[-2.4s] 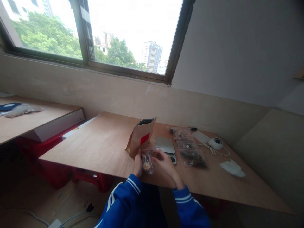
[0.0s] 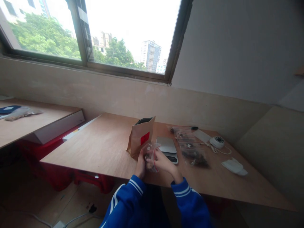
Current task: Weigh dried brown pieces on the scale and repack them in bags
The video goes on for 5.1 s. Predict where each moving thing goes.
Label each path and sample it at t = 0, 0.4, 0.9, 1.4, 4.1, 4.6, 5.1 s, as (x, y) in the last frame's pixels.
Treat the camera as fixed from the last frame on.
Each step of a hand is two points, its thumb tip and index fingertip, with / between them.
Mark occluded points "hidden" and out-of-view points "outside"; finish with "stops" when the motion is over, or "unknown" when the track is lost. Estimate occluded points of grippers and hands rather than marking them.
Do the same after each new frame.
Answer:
tan dried piece: hidden hidden hidden hidden (157, 163) (150, 116) hidden
left hand: (143, 148)/(149, 145) (142, 148)/(148, 144) (141, 148)/(149, 144) (143, 148)/(149, 144) (145, 150)/(149, 152) (145, 150)/(149, 150) unknown
right hand: (147, 160)/(145, 153) (145, 160)/(144, 154) (146, 160)/(144, 155) (146, 161)/(145, 157) (160, 165)/(159, 162) (154, 118)/(151, 116) (166, 146)/(161, 144)

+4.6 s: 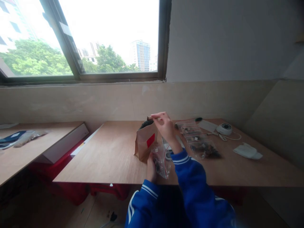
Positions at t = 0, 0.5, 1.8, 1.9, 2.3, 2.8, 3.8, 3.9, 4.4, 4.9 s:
clear zip bag with red seal: (161, 161) hidden (176, 160) (176, 163) (179, 165) (177, 165) (171, 158) (170, 158) (169, 157) (167, 161)
tan and dark dried pieces: hidden hidden (169, 163) (170, 167) (170, 167) (170, 163) (174, 163) (174, 163) (182, 140) (151, 119)
right hand: (154, 119)/(151, 118) (172, 144)/(167, 144) unknown

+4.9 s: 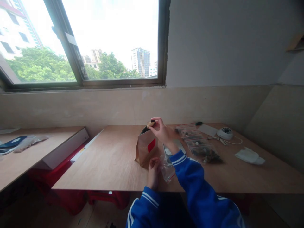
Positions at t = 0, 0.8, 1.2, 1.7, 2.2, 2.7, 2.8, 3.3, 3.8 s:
clear zip bag with red seal: (169, 167) (170, 166) (172, 163) (175, 170) (120, 166) (125, 162) (125, 162) (123, 164) (123, 164)
clear zip bag with red seal: (207, 155) (207, 155) (207, 155) (207, 155) (209, 157) (216, 163) (217, 164) (192, 159) (170, 185)
left hand: (159, 160)/(158, 160) (159, 160)/(157, 158) (163, 166)/(162, 160) (167, 166)/(166, 166) (113, 169)/(113, 167) (128, 170)/(128, 166) (127, 169)/(127, 164) (154, 171)/(157, 170) (158, 170)/(161, 171)
right hand: (150, 127)/(152, 120) (182, 151)/(183, 147) (178, 166)/(181, 163) (182, 170)/(182, 167) (197, 159)/(200, 152) (204, 163)/(207, 162) (207, 164)/(209, 164) (196, 168)/(195, 166) (173, 176)/(166, 181)

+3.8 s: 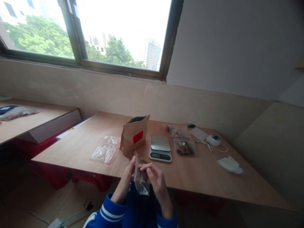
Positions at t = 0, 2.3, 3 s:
clear zip bag with red seal: (142, 175) (146, 152) (144, 153)
left hand: (137, 161)/(140, 163) (138, 148)/(139, 145) (136, 148)/(137, 145)
right hand: (148, 167)/(141, 171) (155, 152)/(154, 151) (145, 159)/(142, 150)

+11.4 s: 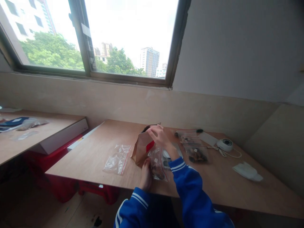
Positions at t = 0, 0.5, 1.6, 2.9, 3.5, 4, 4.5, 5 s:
clear zip bag with red seal: (159, 164) (160, 165) (165, 161) (163, 163) stops
long dark brown dried pieces: (159, 173) (160, 173) (163, 165) (168, 163) (174, 160) (153, 123) (151, 127) hidden
right hand: (148, 129)/(146, 132) (168, 159)/(167, 162) (160, 164)/(160, 155) (164, 167)/(165, 165) (174, 160)/(176, 157) (153, 124)/(154, 123) (155, 127)/(151, 125) (166, 131)/(161, 129)

